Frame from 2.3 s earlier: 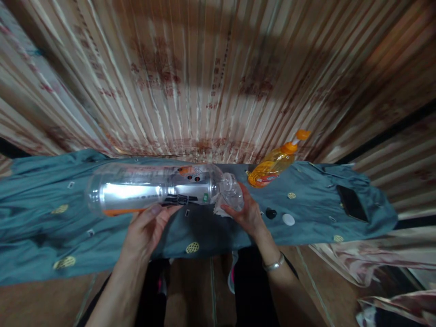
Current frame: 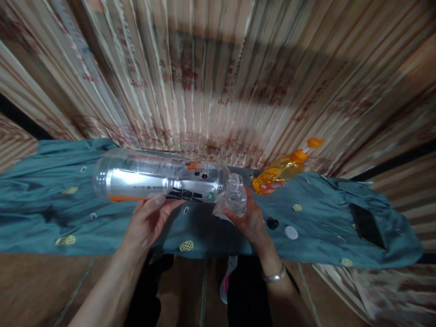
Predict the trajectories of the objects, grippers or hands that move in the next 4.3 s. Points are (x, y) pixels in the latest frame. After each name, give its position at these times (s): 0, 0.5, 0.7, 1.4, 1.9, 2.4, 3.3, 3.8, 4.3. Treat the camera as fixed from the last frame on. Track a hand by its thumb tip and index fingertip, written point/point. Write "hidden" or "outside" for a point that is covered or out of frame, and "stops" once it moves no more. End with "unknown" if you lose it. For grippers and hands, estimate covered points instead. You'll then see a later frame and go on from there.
large clear plastic bottle with silver label: (161, 178) (160, 178) (161, 179) (152, 178) (153, 174) (155, 169) (145, 176) (148, 177) (150, 177)
left hand: (170, 193)/(164, 168) (166, 193)/(169, 183) (169, 192)/(167, 174) (161, 193)/(159, 166) (163, 188)/(163, 165) (160, 183)/(162, 165) (154, 188)/(154, 165) (158, 190)/(155, 164) (161, 191)/(157, 161)

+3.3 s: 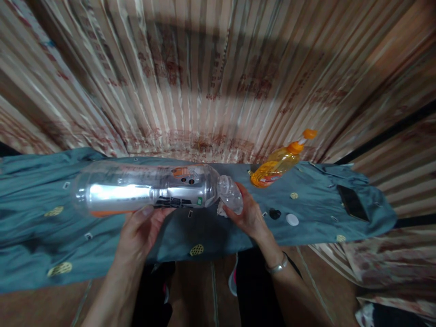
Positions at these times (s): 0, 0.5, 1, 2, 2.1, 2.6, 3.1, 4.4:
large clear plastic bottle with silver label: (146, 188) (149, 189) (152, 189) (152, 188) (152, 188) (152, 188) (153, 188) (157, 188)
left hand: (159, 200)/(152, 174) (164, 202)/(154, 173) (168, 203)/(155, 170) (171, 206)/(155, 172) (172, 206)/(154, 171) (172, 204)/(155, 169) (174, 202)/(160, 170) (182, 202)/(162, 167)

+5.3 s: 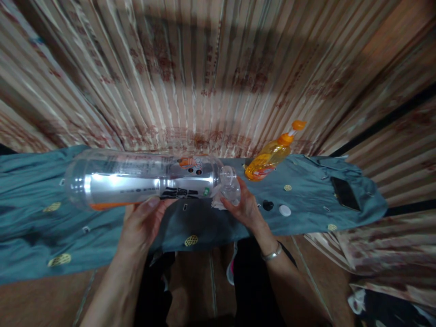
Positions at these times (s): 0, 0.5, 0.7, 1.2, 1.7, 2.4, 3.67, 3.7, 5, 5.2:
left hand: (168, 193)/(150, 162) (168, 193)/(154, 163) (166, 194)/(151, 163) (168, 193)/(151, 163) (167, 194)/(154, 174) (165, 192)/(149, 165) (166, 193)/(152, 166) (165, 193)/(152, 165) (163, 190)/(152, 172) (159, 191)/(150, 171)

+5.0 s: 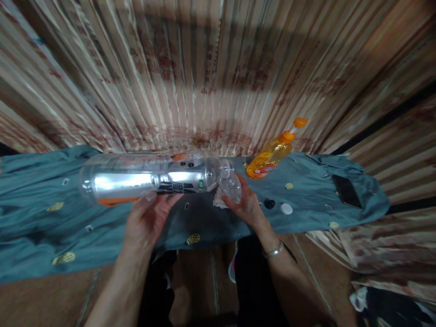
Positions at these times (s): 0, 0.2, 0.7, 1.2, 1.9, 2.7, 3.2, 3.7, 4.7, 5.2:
large clear plastic bottle with silver label: (150, 178) (147, 179) (146, 178) (146, 179) (144, 178) stops

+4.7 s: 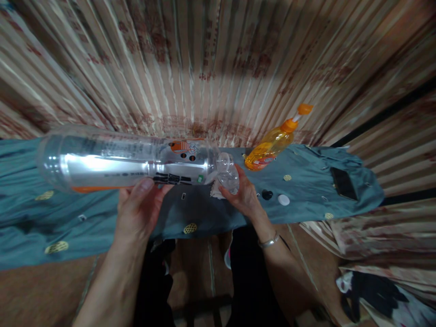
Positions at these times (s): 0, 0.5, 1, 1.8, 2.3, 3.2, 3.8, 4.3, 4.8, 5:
left hand: (163, 177)/(140, 150) (163, 175)/(143, 152) (163, 175)/(147, 155) (165, 174)/(150, 155) (165, 175)/(151, 155) (165, 177)/(154, 171) (167, 177)/(149, 150) (167, 175)/(152, 150) (167, 176)/(151, 153) (167, 178)/(151, 157)

